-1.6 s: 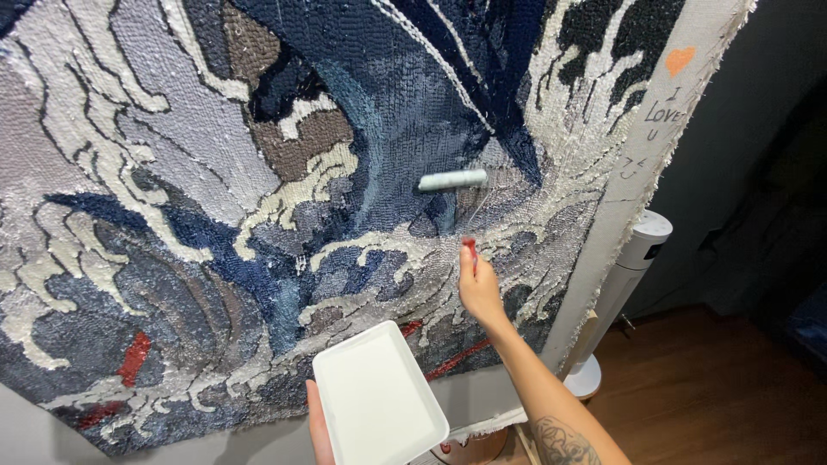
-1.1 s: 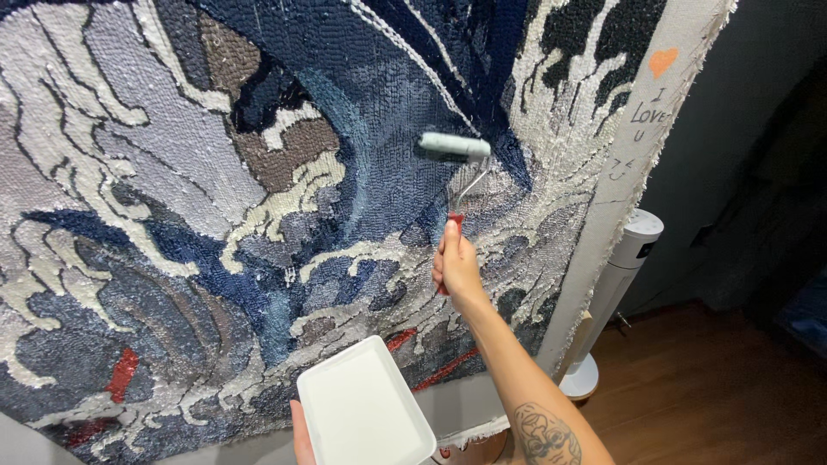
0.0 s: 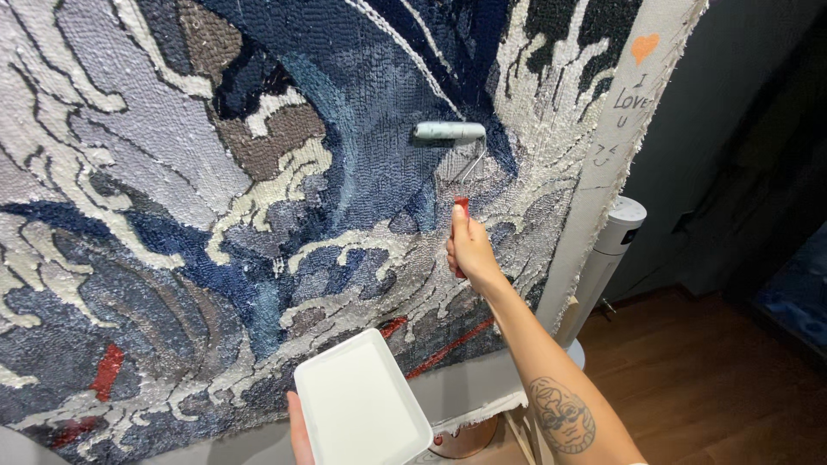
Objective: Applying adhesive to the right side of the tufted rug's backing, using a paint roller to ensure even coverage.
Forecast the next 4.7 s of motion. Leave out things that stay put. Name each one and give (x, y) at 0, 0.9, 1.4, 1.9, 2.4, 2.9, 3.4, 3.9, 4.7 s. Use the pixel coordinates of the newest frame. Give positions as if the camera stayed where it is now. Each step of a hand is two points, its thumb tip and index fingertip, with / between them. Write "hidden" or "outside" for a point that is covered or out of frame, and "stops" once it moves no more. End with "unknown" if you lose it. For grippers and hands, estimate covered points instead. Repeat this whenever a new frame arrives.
small paint roller with red handle: (463, 171) (471, 190) (467, 171) (462, 133) (450, 125) (454, 145) (438, 133) (462, 185) (511, 197)
white rectangular tray: (363, 400) (369, 399) (373, 395) (383, 391) (395, 387) (392, 387) (394, 386) (392, 391) (398, 391)
left hand: (294, 397)/(335, 383) (301, 394)/(351, 375) (302, 389)/(360, 366) (315, 385)/(374, 351) (327, 379)/(382, 361) (324, 383)/(373, 361) (325, 379)/(378, 358) (324, 385)/(385, 365) (330, 378)/(382, 361)
right hand: (456, 212)/(453, 241) (477, 227)/(478, 253) (470, 212)/(471, 239) (463, 179)/(466, 208) (455, 173)/(460, 197) (471, 191)/(484, 203) (456, 180)/(472, 193) (482, 228)/(493, 241) (510, 246)/(503, 265)

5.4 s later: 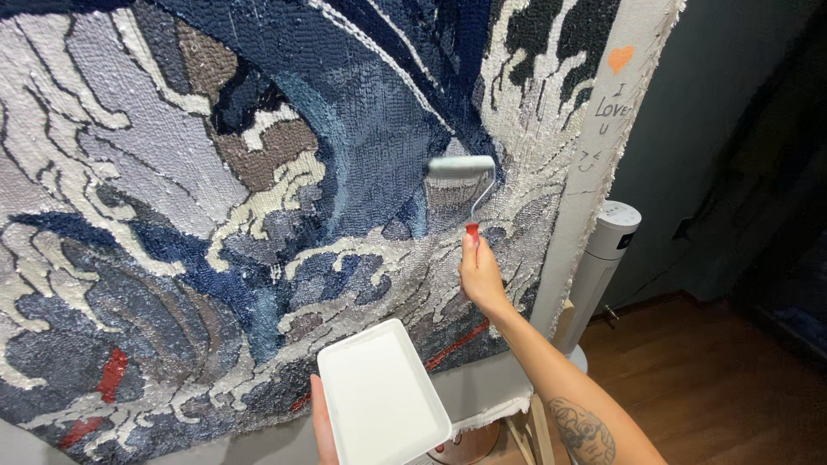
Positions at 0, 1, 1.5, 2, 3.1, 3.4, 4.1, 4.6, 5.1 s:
small paint roller with red handle: (472, 201) (485, 176) (480, 169) (467, 132) (464, 145) (475, 157) (431, 321) (423, 330) (431, 325)
white rectangular tray: (382, 393) (396, 389) (417, 378) (412, 387) (425, 393) (433, 383) (422, 386) (417, 386) (425, 380)
left hand: (336, 422)/(318, 386) (352, 423)/(331, 385) (377, 409)/(350, 375) (344, 378)/(400, 359) (355, 379)/(393, 346) (366, 380)/(414, 352) (348, 382)/(396, 344) (342, 385)/(390, 348) (352, 377)/(396, 340)
right hand: (466, 242)/(463, 262) (489, 224)/(491, 237) (487, 220)/(492, 231) (479, 184)/(487, 197) (488, 188)/(506, 199) (497, 203)/(512, 208) (469, 313)/(507, 299) (457, 321)/(494, 301) (467, 315)/(504, 308)

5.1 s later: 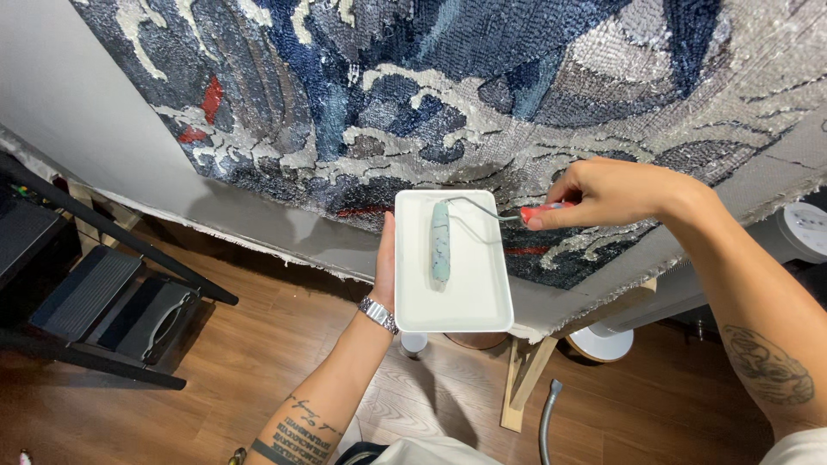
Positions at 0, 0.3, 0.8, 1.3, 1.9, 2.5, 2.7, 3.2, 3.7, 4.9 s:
small paint roller with red handle: (486, 217) (522, 207) (571, 231) (661, 172) (687, 147) (738, 134) (761, 110) (770, 51) (742, 20) outside
white rectangular tray: (452, 261) (463, 255) (502, 235) (520, 236) (496, 241) (503, 249) (507, 249) (506, 249) (501, 249) (496, 248)
left hand: (391, 218)/(449, 212) (400, 212)/(460, 210) (439, 188)/(499, 185) (461, 186)/(517, 189) (446, 192)/(497, 195) (448, 201)/(505, 205) (450, 200)/(509, 208) (449, 201)/(510, 207) (439, 201)/(502, 208) (436, 200)/(499, 209)
right hand: (527, 229)/(572, 246) (577, 237)/(612, 238) (625, 243)/(651, 225) (692, 217)/(716, 202) (700, 198)/(712, 203) (748, 195)/(758, 212) (762, 178)/(761, 194) (762, 131)/(755, 154) (737, 104)/(739, 132) (732, 61)/(753, 104)

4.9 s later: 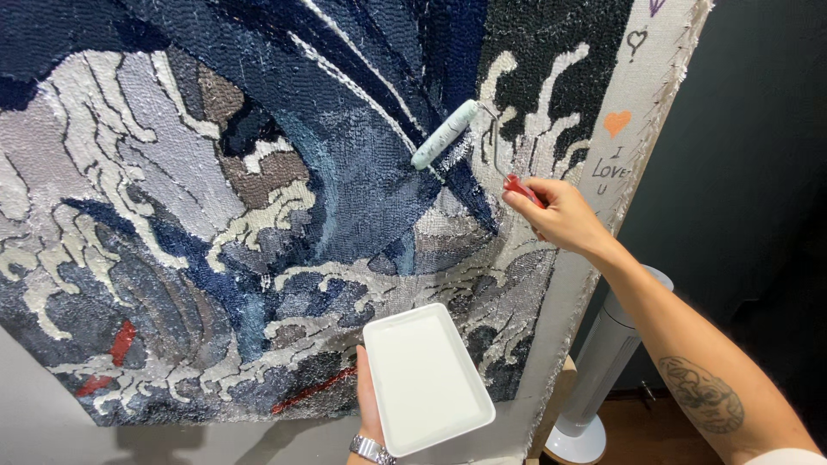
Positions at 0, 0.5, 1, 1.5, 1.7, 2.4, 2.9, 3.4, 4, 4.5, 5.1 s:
small paint roller with red handle: (485, 155) (490, 156) (466, 138) (471, 150) (475, 156) (486, 159) (514, 188) (509, 190) (505, 201) (515, 194) (504, 175)
right hand: (507, 200)/(532, 219) (509, 198)/(534, 217) (488, 182)/(511, 202) (495, 192)/(520, 212) (496, 196)/(524, 217) (505, 202)/(530, 222) (533, 228)/(558, 248) (525, 229)/(553, 248) (517, 242)/(540, 266) (516, 241)/(525, 266) (503, 222)/(514, 244)

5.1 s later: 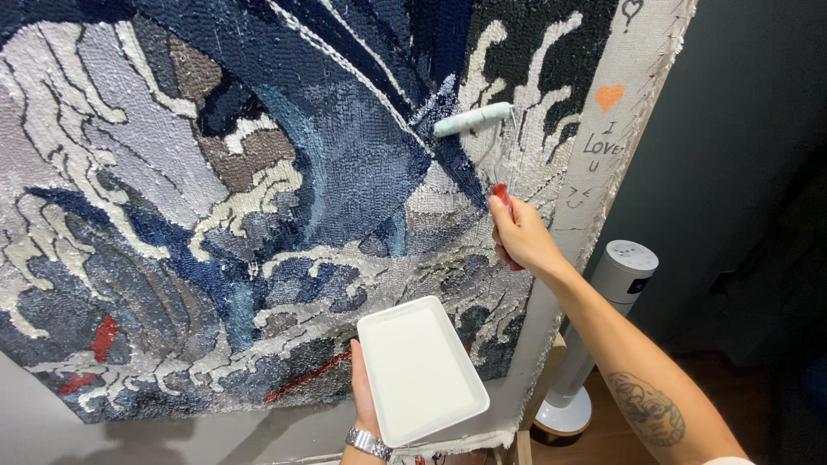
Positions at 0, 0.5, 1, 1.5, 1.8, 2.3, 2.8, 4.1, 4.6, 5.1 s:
small paint roller with red handle: (492, 156) (491, 161) (497, 167) (472, 134) (491, 161) (477, 156) (470, 141) (451, 163) (458, 124) (453, 212)
white rectangular tray: (421, 371) (418, 372) (420, 373) (422, 375) (417, 375) (406, 380) (396, 383) (369, 387) (355, 390) (362, 391)
left hand: (353, 348)/(409, 334) (350, 349)/(406, 335) (352, 351)/(409, 338) (352, 352)/(407, 338) (347, 354)/(403, 339) (334, 361)/(393, 343) (327, 364)/(383, 348) (301, 377)/(355, 360) (284, 383)/(349, 356) (293, 380)/(349, 362)
right hand: (492, 204)/(503, 226) (498, 209)/(507, 231) (513, 210)/(534, 232) (485, 179)/(506, 203) (507, 200)/(529, 223) (491, 200)/(507, 222) (474, 190)/(485, 215) (440, 206)/(440, 231) (449, 173)/(447, 196) (449, 254)/(453, 276)

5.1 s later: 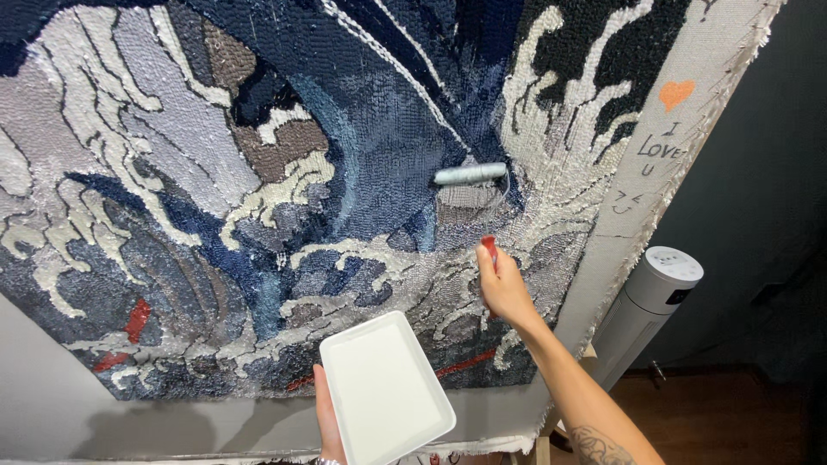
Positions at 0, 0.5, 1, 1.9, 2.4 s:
small paint roller with red handle: (486, 211) (483, 171) (471, 124) (412, 115) (479, 184)
white rectangular tray: (385, 389) (392, 384) (385, 376) (356, 372) (354, 373)
left hand: (317, 373)/(373, 358) (321, 368)/(378, 351) (312, 364)/(371, 342) (284, 361)/(344, 338) (282, 357)/(347, 336)
right hand: (480, 254)/(483, 277) (481, 219)/(486, 242) (475, 176)/(487, 198) (430, 160)/(450, 183) (501, 216)/(527, 224)

